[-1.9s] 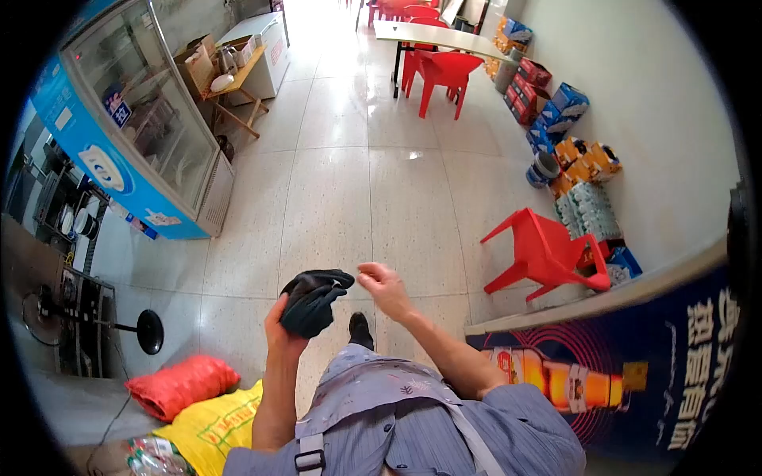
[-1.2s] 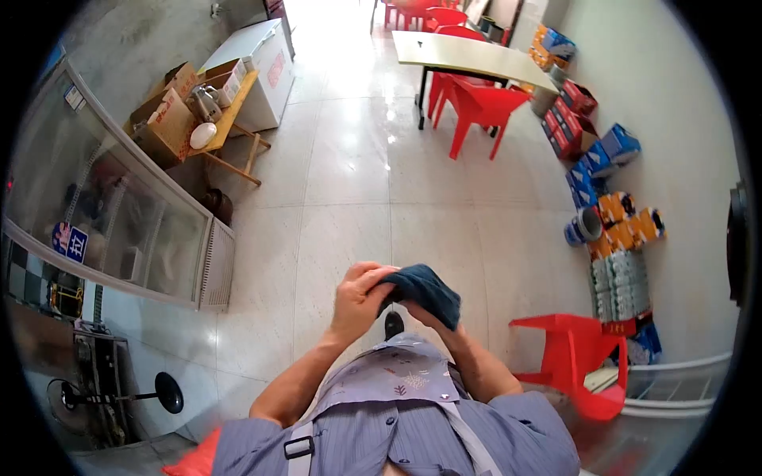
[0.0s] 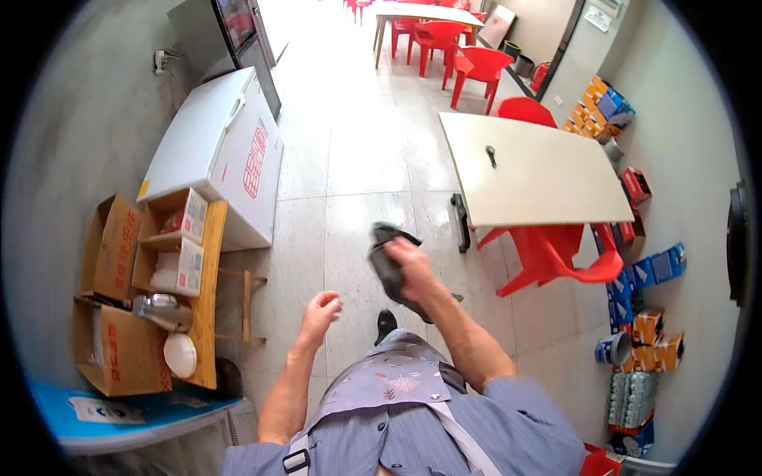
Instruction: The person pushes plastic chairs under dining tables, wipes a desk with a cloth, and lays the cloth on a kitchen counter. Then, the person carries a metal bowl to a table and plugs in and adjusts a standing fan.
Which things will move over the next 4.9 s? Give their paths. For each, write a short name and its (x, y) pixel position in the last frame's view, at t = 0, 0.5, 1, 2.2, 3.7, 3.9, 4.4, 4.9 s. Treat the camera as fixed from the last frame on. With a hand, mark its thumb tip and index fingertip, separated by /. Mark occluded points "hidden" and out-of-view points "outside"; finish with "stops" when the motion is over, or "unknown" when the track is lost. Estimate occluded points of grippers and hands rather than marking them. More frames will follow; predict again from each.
dark blue and grey cloth: (393, 267) (307, 150) (336, 84) (322, 11) outside outside outside outside
left hand: (335, 299)/(332, 294) (307, 153)/(312, 152) (344, 65)/(346, 60) (327, 11)/(331, 7) (335, 6)/(334, 8) (337, 8)/(337, 9) (336, 8)/(335, 9) outside
right hand: (390, 244)/(382, 246) (297, 162)/(283, 162) (354, 85)/(345, 88) (331, 9)/(325, 9) outside outside outside outside

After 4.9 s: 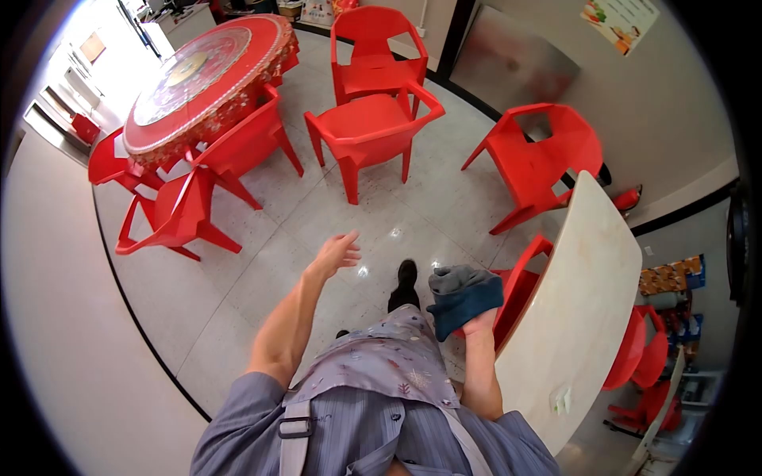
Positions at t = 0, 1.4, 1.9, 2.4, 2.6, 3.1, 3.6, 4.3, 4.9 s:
dark blue and grey cloth: (464, 297) (466, 42) (455, 22) outside outside outside outside outside outside
red plastic armchair: (373, 131) (349, 80) (325, 51) (323, 40) stops
red plastic armchair: (376, 57) (376, 57) (376, 57) (376, 57) (362, 32) (328, 28) (322, 37) (322, 6) (286, 6)
left hand: (356, 231)/(355, 239) (367, 68)/(365, 72) (352, 30)/(356, 36) (399, 26)/(408, 39) (389, 30)/(392, 32) (357, 20)/(359, 21) (355, 24)/(357, 23) (343, 8)/(346, 10) outside/(307, 6)
right hand: (490, 278)/(470, 267) (468, 33)/(453, 35) (455, 15)/(444, 17) outside outside outside outside outside outside

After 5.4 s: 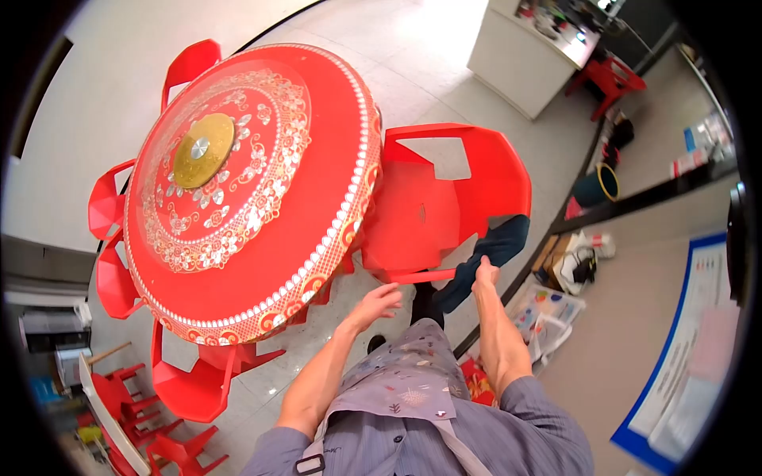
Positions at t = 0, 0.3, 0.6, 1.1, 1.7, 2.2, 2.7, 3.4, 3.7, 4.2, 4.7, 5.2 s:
dark blue and grey cloth: (491, 253) (487, 152) (447, 105) (428, 80) (362, 32) (363, 72) (404, 225) (379, 428) (369, 456) (331, 464) (350, 451) (356, 416)
red plastic armchair: (202, 375) (202, 375) (202, 375) (202, 375) (202, 375) (202, 375) (202, 375) (202, 375) (198, 373) (245, 379) (351, 324) (368, 305)
red plastic armchair: (438, 205) (435, 137) (410, 89) (388, 67) (329, 40) (318, 31) stops
left hand: (399, 295)/(396, 285) (347, 336)/(350, 340) (375, 383)/(372, 382) (353, 268)/(356, 271) (405, 200)/(413, 206) (412, 195)/(415, 200) (392, 231)/(399, 234) (376, 442)/(371, 438) (373, 467)/(371, 464) (328, 474)/(327, 466) (337, 458)/(340, 447) (344, 424)/(347, 414)
right hand: (483, 254)/(483, 261) (473, 160)/(473, 165) (429, 112)/(434, 118) (411, 85)/(417, 92) (359, 42)/(362, 45) (375, 85)/(381, 89) (408, 222)/(403, 219) (263, 389)/(248, 389) (232, 404)/(219, 395) (287, 387)/(283, 386) (405, 276)/(396, 274) (434, 304)/(428, 312)

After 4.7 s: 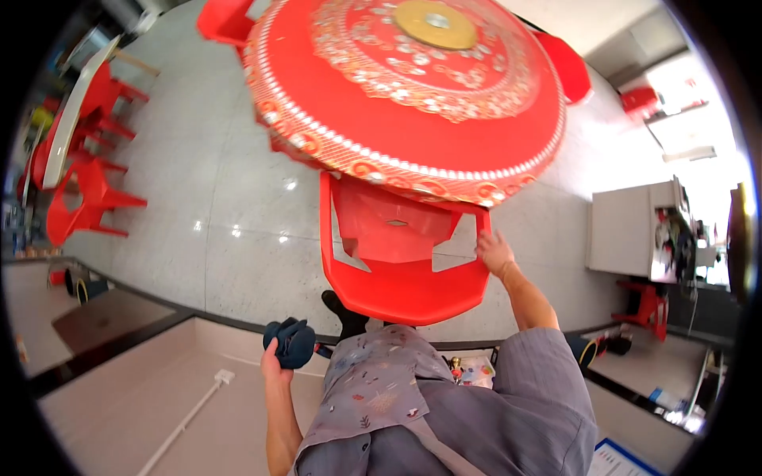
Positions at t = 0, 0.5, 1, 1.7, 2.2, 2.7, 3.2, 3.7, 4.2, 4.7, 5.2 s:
dark blue and grey cloth: (290, 342) (340, 317) (342, 329) (272, 331) (152, 308) (140, 313) (107, 289) (105, 291) (88, 275) (132, 260) (185, 235)
red plastic armchair: (399, 244) (445, 247) (472, 239) (480, 217) stops
red plastic armchair: (86, 200) (86, 200) (86, 200) (86, 200) (86, 200) (86, 200) (86, 200) (82, 212) (122, 218) (175, 200) (238, 189)
left hand: (273, 338)/(283, 330) (327, 314)/(333, 308) (329, 327)/(330, 319) (254, 334)/(258, 322) (136, 313)/(140, 297) (132, 318)/(133, 312) (103, 299)/(109, 295) (100, 297)/(108, 294) (80, 275)/(88, 268) (132, 233)/(140, 229) (193, 209)/(202, 216)
right hand: (485, 256)/(479, 249) (493, 293)/(473, 294) (508, 268)/(504, 262) (475, 277)/(462, 280) (259, 227)/(265, 217) (212, 211)/(216, 207) (78, 223)/(76, 214) (87, 214)/(87, 210) (136, 202)/(137, 199) (205, 240)/(219, 228) (197, 236)/(204, 238)

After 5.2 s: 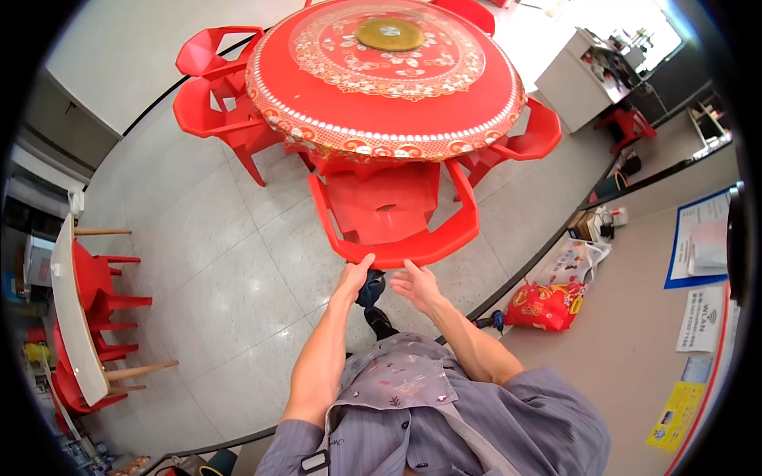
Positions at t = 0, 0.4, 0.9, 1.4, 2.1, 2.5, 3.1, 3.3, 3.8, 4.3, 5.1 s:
dark blue and grey cloth: (370, 287) (365, 279) (173, 304) (184, 346) (127, 245) (126, 207) (139, 146) (144, 138) (144, 113) (170, 64) (213, 63)
red plastic armchair: (393, 212) (402, 199) (412, 191) stops
red plastic armchair: (229, 119) (229, 119) (229, 119) (229, 119) (235, 133) (247, 144) (218, 125) (217, 121) (232, 103) (225, 95) (225, 95)
red plastic armchair: (220, 56) (220, 56) (220, 56) (220, 56) (220, 56) (220, 56) (220, 56) (220, 56) (220, 56) (219, 56) (261, 63)
left hand: (370, 254)/(372, 260) (356, 274)/(357, 273) (169, 299)/(173, 300) (171, 337)/(178, 340) (121, 244)/(126, 249) (127, 196)/(130, 202) (139, 139)/(141, 144) (143, 131)/(145, 136) (151, 98)/(151, 106) (181, 48)/(184, 57) (219, 52)/(223, 56)
right hand: (409, 260)/(405, 264) (419, 235)/(413, 245) (321, 287)/(330, 290) (203, 163)/(207, 144) (230, 171)/(232, 164) (246, 182)/(256, 170) (194, 153)/(202, 157) (197, 135)/(204, 142) (219, 116)/(224, 122) (193, 130)/(198, 149) (170, 117)/(172, 127)

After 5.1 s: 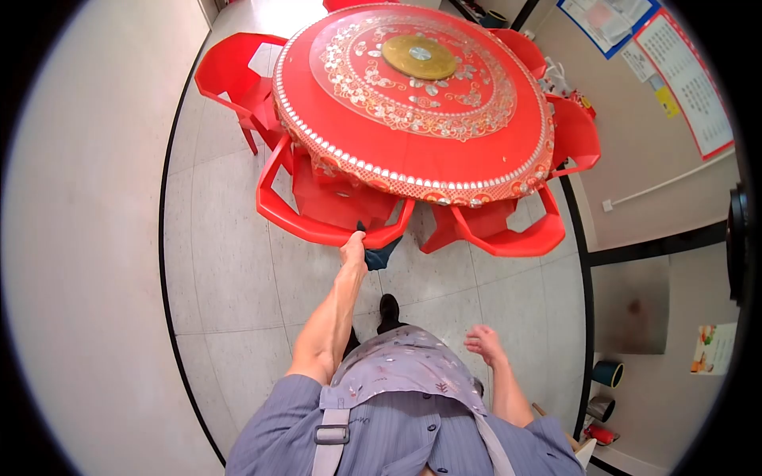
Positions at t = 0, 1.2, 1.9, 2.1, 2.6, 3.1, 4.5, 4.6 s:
dark blue and grey cloth: (379, 250) (369, 249) (342, 286) (286, 286) (192, 292) (174, 259) (228, 64) (226, 63)
red plastic armchair: (500, 224) (526, 216) (520, 209) stops
red plastic armchair: (333, 202) (321, 213) (339, 204) (339, 204) (339, 204) (339, 204) hidden hidden
red plastic armchair: (242, 83) (242, 83) (242, 83) (242, 83) (242, 83) (237, 77) (266, 62) (266, 63)
left hand: (362, 232)/(362, 232) (361, 221)/(357, 222) (343, 269)/(339, 267) (285, 265)/(289, 264) (187, 280)/(190, 281) (165, 255)/(171, 258) (241, 48)/(243, 55) (242, 48)/(246, 54)
right hand: (474, 326)/(472, 327) (540, 224)/(550, 232) (396, 307)/(400, 300) (365, 291)/(371, 282) (223, 236)/(228, 231) (208, 100)/(213, 91) (245, 77)/(244, 80) (247, 79)/(245, 82)

